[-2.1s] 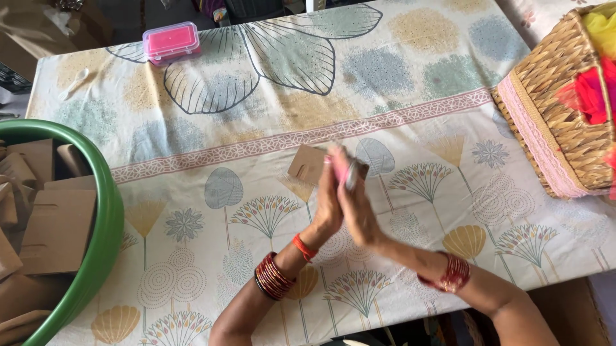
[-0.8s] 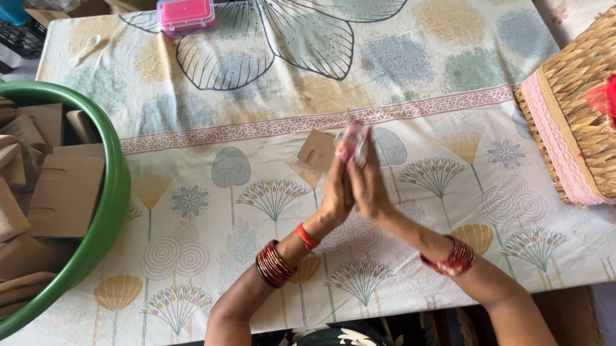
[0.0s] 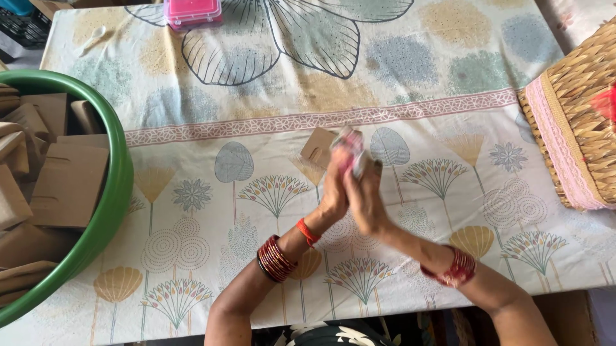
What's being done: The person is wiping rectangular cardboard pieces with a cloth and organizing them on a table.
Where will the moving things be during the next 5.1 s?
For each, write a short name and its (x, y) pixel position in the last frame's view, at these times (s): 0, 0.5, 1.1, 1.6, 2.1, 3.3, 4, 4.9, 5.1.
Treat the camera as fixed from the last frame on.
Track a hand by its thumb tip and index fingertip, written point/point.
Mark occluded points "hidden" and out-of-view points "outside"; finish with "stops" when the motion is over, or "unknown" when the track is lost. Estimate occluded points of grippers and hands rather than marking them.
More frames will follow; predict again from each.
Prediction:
pink and white floral cloth: (352, 152) (357, 142) (343, 172) (391, 120) (407, 115) (342, 173) (366, 138) (359, 151) (356, 159)
slotted brown cardboard piece: (346, 171) (350, 181) (341, 152) (347, 165) (359, 173) (336, 150) (351, 171) (353, 181) (346, 170)
left hand: (342, 157)/(355, 150) (340, 157)/(357, 150) (339, 159)/(348, 145) (325, 147)/(354, 148) (344, 150)/(365, 143) (321, 143)/(348, 136) (333, 147)/(354, 140) (336, 150)/(357, 141) (336, 146)/(357, 136)
right hand: (352, 172)/(349, 143) (362, 161)/(357, 137) (344, 185)/(352, 149) (404, 108)/(386, 109) (392, 130)/(390, 120) (349, 204)/(344, 162) (363, 168)/(360, 134) (361, 178)/(363, 142) (356, 187)/(359, 147)

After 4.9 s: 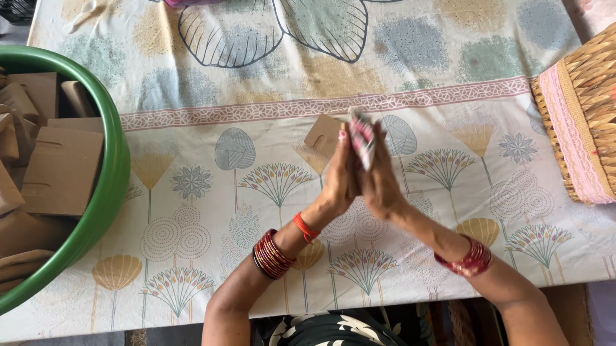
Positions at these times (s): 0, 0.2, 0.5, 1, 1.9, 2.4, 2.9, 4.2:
pink and white floral cloth: (361, 137) (358, 146) (362, 130) (359, 134) (348, 155) (376, 134) (371, 135) (347, 164)
slotted brown cardboard piece: (353, 168) (346, 157) (355, 174) (352, 173) (354, 140) (347, 148) (349, 150) (341, 138)
left hand: (336, 136)/(358, 127) (336, 132)/(358, 122) (340, 140)/(364, 134) (338, 140)/(365, 140) (329, 135)/(354, 128) (336, 135)/(334, 123) (333, 138)/(330, 126) (333, 130)/(346, 116)
right hand: (362, 166)/(365, 128) (357, 175)/(361, 134) (363, 159)/(366, 121) (360, 163)/(364, 125) (350, 176)/(356, 136) (379, 162)/(371, 156) (377, 159)/(354, 145) (350, 182)/(358, 144)

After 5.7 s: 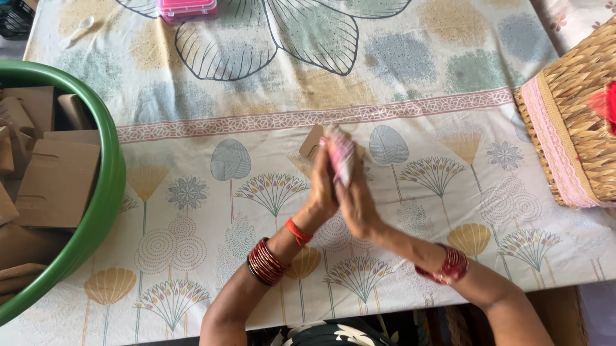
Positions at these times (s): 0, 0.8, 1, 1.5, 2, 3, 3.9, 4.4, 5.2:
pink and white floral cloth: (341, 154) (352, 149) (364, 142) (369, 135) (368, 143) (334, 137) (359, 111) (361, 115) (343, 148)
slotted brown cardboard piece: (332, 168) (344, 179) (350, 181) (359, 176) (358, 181) (327, 159) (352, 156) (355, 167) (344, 172)
left hand: (324, 143)/(347, 138) (328, 154)/(354, 151) (336, 158)/(360, 158) (341, 155)/(364, 159) (342, 159)/(361, 164) (317, 132)/(334, 117) (339, 151)/(344, 125) (342, 160)/(350, 133) (333, 153)/(348, 141)
right hand: (341, 177)/(348, 143) (361, 164)/(362, 134) (371, 150)/(372, 123) (370, 147)/(365, 130) (371, 150)/(370, 128) (338, 160)/(341, 130) (358, 133)/(348, 134) (364, 132)/(355, 117) (349, 162)/(351, 133)

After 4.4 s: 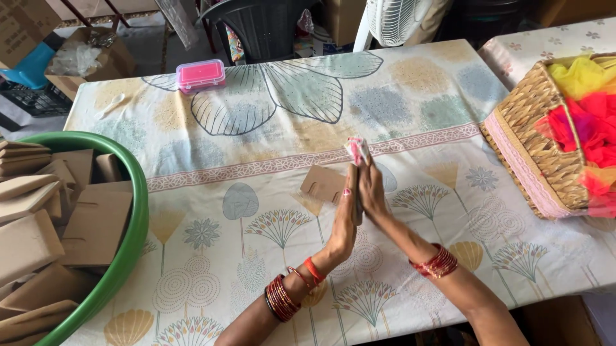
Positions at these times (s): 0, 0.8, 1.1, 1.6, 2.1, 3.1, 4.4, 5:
pink and white floral cloth: (358, 151) (344, 179) (382, 151) (343, 188) (346, 180) (348, 170) (375, 162) (368, 165)
slotted brown cardboard piece: (357, 195) (347, 204) (351, 190) (320, 170) (329, 169) (341, 173) (362, 200) (364, 201)
left hand: (344, 189)/(349, 166) (335, 186)/(349, 176) (331, 183)/(354, 181) (320, 174)/(305, 159) (335, 176)/(311, 155) (339, 178)/(321, 151) (347, 195)/(341, 182) (360, 191)/(356, 171)
right hand: (362, 165)/(353, 153) (351, 192)/(350, 165) (388, 146)/(382, 142) (354, 197)/(349, 177) (359, 195)/(359, 169) (364, 193)/(361, 166) (375, 184)/(369, 171) (367, 193)/(363, 175)

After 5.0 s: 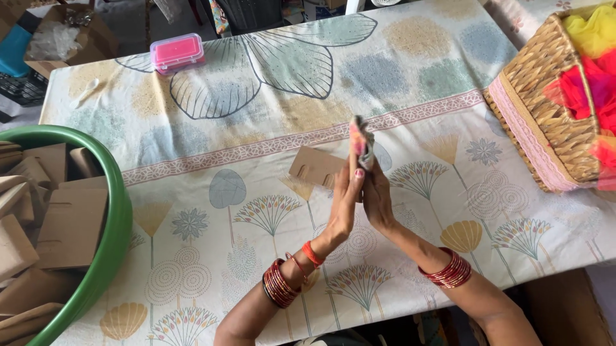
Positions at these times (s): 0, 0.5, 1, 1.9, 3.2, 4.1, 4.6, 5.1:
pink and white floral cloth: (361, 142) (361, 140) (363, 135) (352, 152) (339, 174) (354, 160) (352, 162) (345, 168)
slotted brown cardboard piece: (357, 181) (362, 183) (361, 181) (356, 186) (327, 157) (324, 147) (322, 151) (318, 147)
left hand: (352, 171)/(348, 150) (353, 175)/(350, 146) (352, 168)/(351, 138) (336, 167)/(347, 154) (327, 166)/(334, 150) (322, 153)/(308, 140) (319, 158)/(301, 133) (316, 155)/(298, 133)
right hand: (360, 172)/(356, 153) (362, 169)/(352, 148) (361, 169)/(357, 146) (355, 175)/(351, 145) (349, 194)/(340, 169) (362, 169)/(353, 166) (356, 171)/(348, 166) (351, 173)/(346, 157)

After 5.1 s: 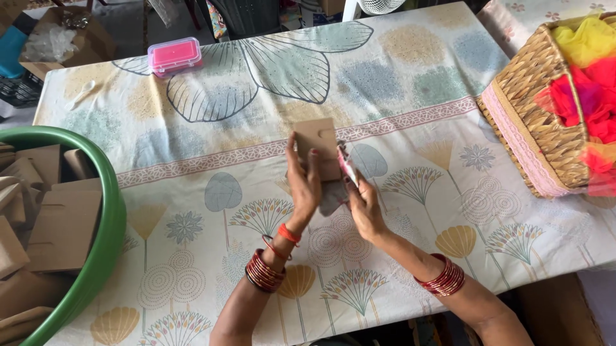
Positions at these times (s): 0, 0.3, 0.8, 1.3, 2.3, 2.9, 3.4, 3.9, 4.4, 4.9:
pink and white floral cloth: (344, 171) (369, 144) (370, 140) (362, 143) (366, 140) (363, 146) (366, 145) (371, 147) (362, 150) (365, 153)
slotted brown cardboard piece: (317, 150) (348, 175) (364, 170) (360, 183) stops
left hand: (315, 158)/(297, 136) (341, 174)/(325, 153) (367, 182)/(349, 156) (352, 178)/(346, 152) (343, 164)/(351, 144) (342, 165)/(349, 143) (343, 168)/(351, 151) (346, 166)/(354, 146) (339, 162)/(348, 140) (347, 167)/(355, 148)
right hand: (350, 176)/(345, 160) (367, 162)/(360, 150) (367, 171)/(359, 150) (363, 178)/(353, 158) (364, 171)/(362, 144) (361, 176)/(356, 154) (362, 178)/(359, 154) (365, 177)/(363, 150) (357, 182)/(358, 153) (362, 179)/(363, 153)

